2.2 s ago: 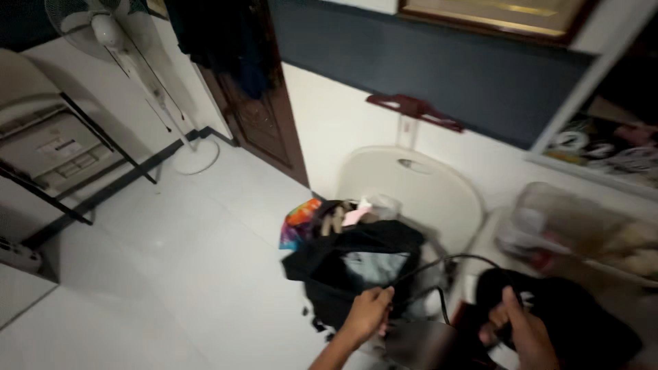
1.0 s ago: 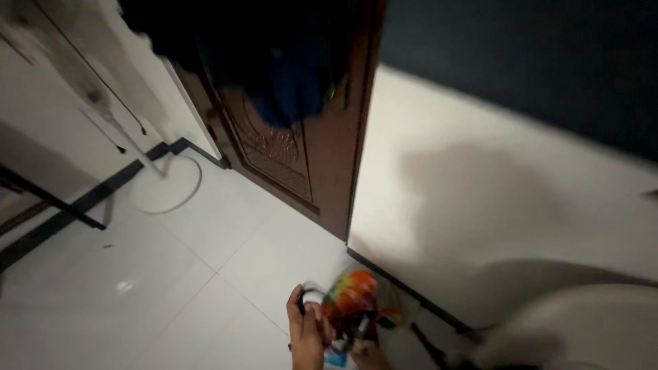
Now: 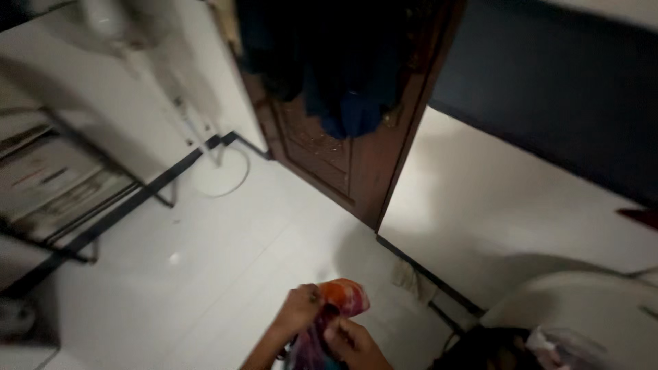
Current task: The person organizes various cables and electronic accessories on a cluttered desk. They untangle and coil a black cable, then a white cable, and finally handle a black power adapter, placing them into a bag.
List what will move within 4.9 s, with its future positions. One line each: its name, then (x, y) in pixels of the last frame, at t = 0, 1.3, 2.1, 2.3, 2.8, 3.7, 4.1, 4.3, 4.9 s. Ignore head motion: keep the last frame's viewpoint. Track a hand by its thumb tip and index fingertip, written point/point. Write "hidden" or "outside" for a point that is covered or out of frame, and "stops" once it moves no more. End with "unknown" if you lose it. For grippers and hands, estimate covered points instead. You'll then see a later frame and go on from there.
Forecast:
tie-dye drawstring bag: (329, 321) (331, 339) (429, 363) outside outside (499, 313) stops
translucent white zip pouch: hidden (330, 305) (650, 313) outside outside hidden hidden hidden hidden
black power cord with plug: (285, 353) (223, 263) (434, 277) (535, 300) outside hidden outside hidden outside
left hand: (324, 297)/(322, 298) (277, 341)/(302, 257) (475, 312)/(490, 311) (623, 356)/outside outside/(578, 355) unknown
right hand: (331, 338)/(332, 335) (341, 300)/(349, 292) outside outside outside unknown

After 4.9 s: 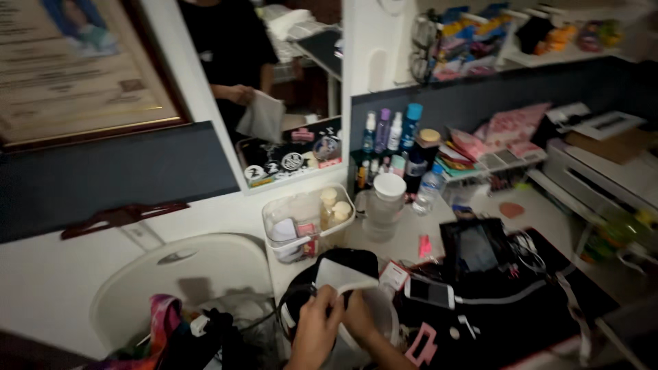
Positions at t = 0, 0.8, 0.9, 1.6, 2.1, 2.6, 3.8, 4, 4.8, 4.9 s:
translucent white zip pouch: (352, 308) (342, 279) (344, 269) (365, 272) (365, 272) (365, 272) hidden hidden hidden hidden
black power adapter with coiled cable: (377, 298) (428, 219) (454, 216) (490, 244) (455, 192) (442, 197) (394, 222) (393, 219) (394, 214) (395, 212)
black power cord with plug: (286, 306) (278, 296) (282, 282) (261, 248) (392, 265) (398, 285) (435, 259) (440, 245) (437, 250) (435, 256)
left hand: (341, 301)/(332, 303) (323, 268)/(316, 273) (329, 256)/(322, 263) (314, 202)/(310, 212) (472, 191)/(430, 180) (420, 170)/(423, 179) (370, 215)/(403, 212) (369, 213)/(402, 208) (376, 201)/(397, 204) (376, 201)/(397, 208)
right hand: (332, 303)/(345, 290) (452, 210)/(442, 186) (483, 204)/(463, 186) (518, 222)/(486, 206) (505, 168)/(463, 153) (494, 167)/(462, 162) (464, 240)/(455, 209) (434, 249)/(437, 242) (432, 254)/(431, 261) (433, 256)/(430, 261)

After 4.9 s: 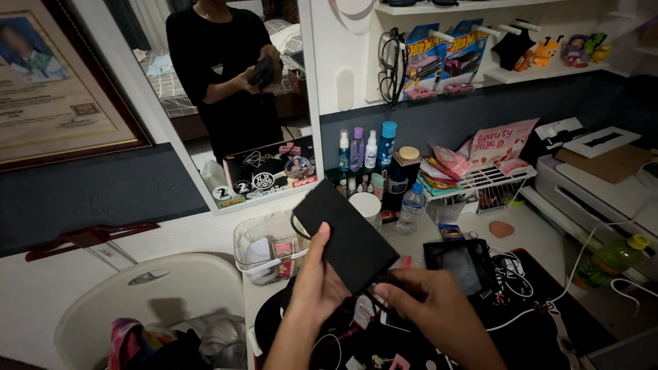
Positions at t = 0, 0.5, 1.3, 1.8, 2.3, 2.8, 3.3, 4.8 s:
black power adapter with coiled cable: (344, 236) (347, 237) (379, 223) (354, 232) (378, 225) (296, 202) (310, 236) (363, 255)
black power cord with plug: (382, 286) (378, 311) (398, 331) (398, 301) (398, 273) (398, 246) (404, 248) hidden
left hand: (322, 225)/(350, 230) (336, 232)/(355, 228) (314, 218)/(319, 224) (326, 196)/(338, 153) (357, 189)/(376, 145) (247, 183)/(250, 161) (255, 212)/(270, 210) (344, 248)/(353, 255)
right hand: (378, 287)/(379, 291) (391, 274)/(402, 241) (437, 252)/(410, 242) (424, 247)/(394, 241) (448, 263)/(419, 257) (370, 317)/(371, 281) (323, 292)/(334, 260) (373, 277)/(364, 223)

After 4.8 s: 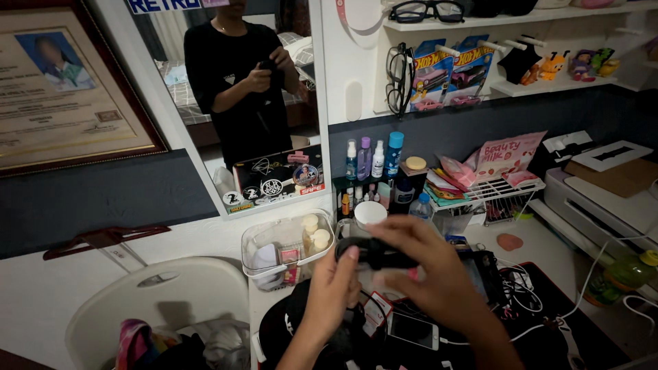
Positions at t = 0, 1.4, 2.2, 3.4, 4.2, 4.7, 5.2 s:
black power adapter with coiled cable: (370, 257) (315, 269) (342, 294) (381, 287) (353, 292) (326, 285) (341, 299)
left hand: (352, 250)/(361, 258) (327, 255)/(336, 281) (347, 257)/(344, 283) (350, 248)/(365, 264) (323, 265)/(339, 281) (297, 254)/(296, 256) (316, 268)/(326, 279)
right hand: (380, 277)/(372, 225) (340, 263)/(331, 241) (364, 273)/(365, 265) (420, 272)/(403, 266) (330, 356)/(324, 340) (353, 316)/(352, 332) (350, 300)/(348, 279)

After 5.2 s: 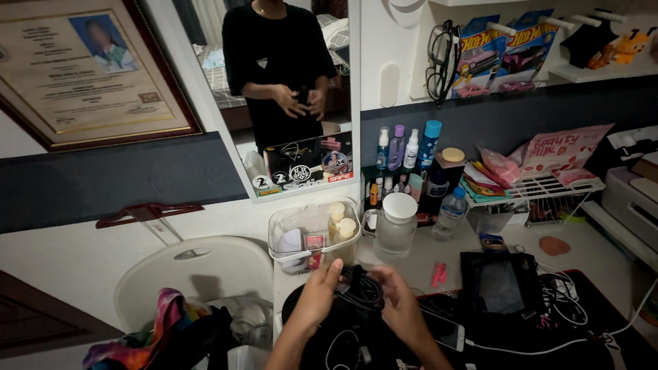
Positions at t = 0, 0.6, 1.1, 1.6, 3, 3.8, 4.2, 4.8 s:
black power adapter with coiled cable: (362, 296) (370, 295) (375, 296) (366, 283) (379, 294) (388, 323) (384, 315) (385, 321)
left hand: (338, 262)/(348, 273) (344, 266)/(355, 278) (348, 268)/(356, 283) (335, 264)/(347, 273) (354, 271)/(360, 284) (370, 281)/(370, 282) (365, 277)/(373, 286) (335, 291)/(330, 269)
right hand: (371, 298)/(370, 276) (380, 293)/(378, 278) (396, 287)/(397, 277) (394, 334)/(397, 328) (363, 350)/(376, 335) (367, 323)/(356, 264) (376, 303)/(371, 278) (381, 309)/(379, 290)

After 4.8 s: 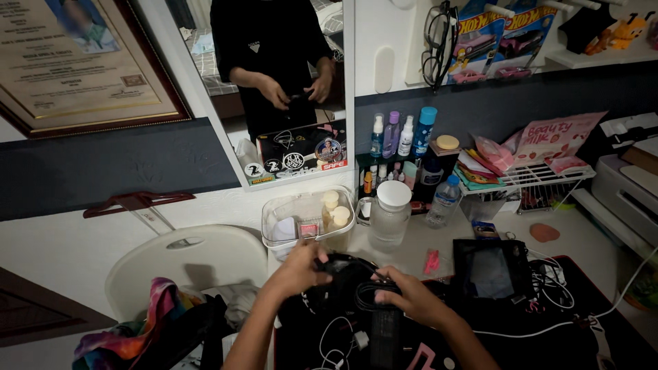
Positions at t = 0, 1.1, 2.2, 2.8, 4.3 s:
left hand: (329, 280)/(324, 258) (352, 276)/(351, 277) (374, 273)/(372, 283) (361, 264)/(364, 269) (365, 268)/(373, 275)
right hand: (376, 297)/(374, 278) (381, 294)/(380, 256) (391, 267)/(383, 261) (403, 279)/(400, 274) (383, 289)/(379, 280)

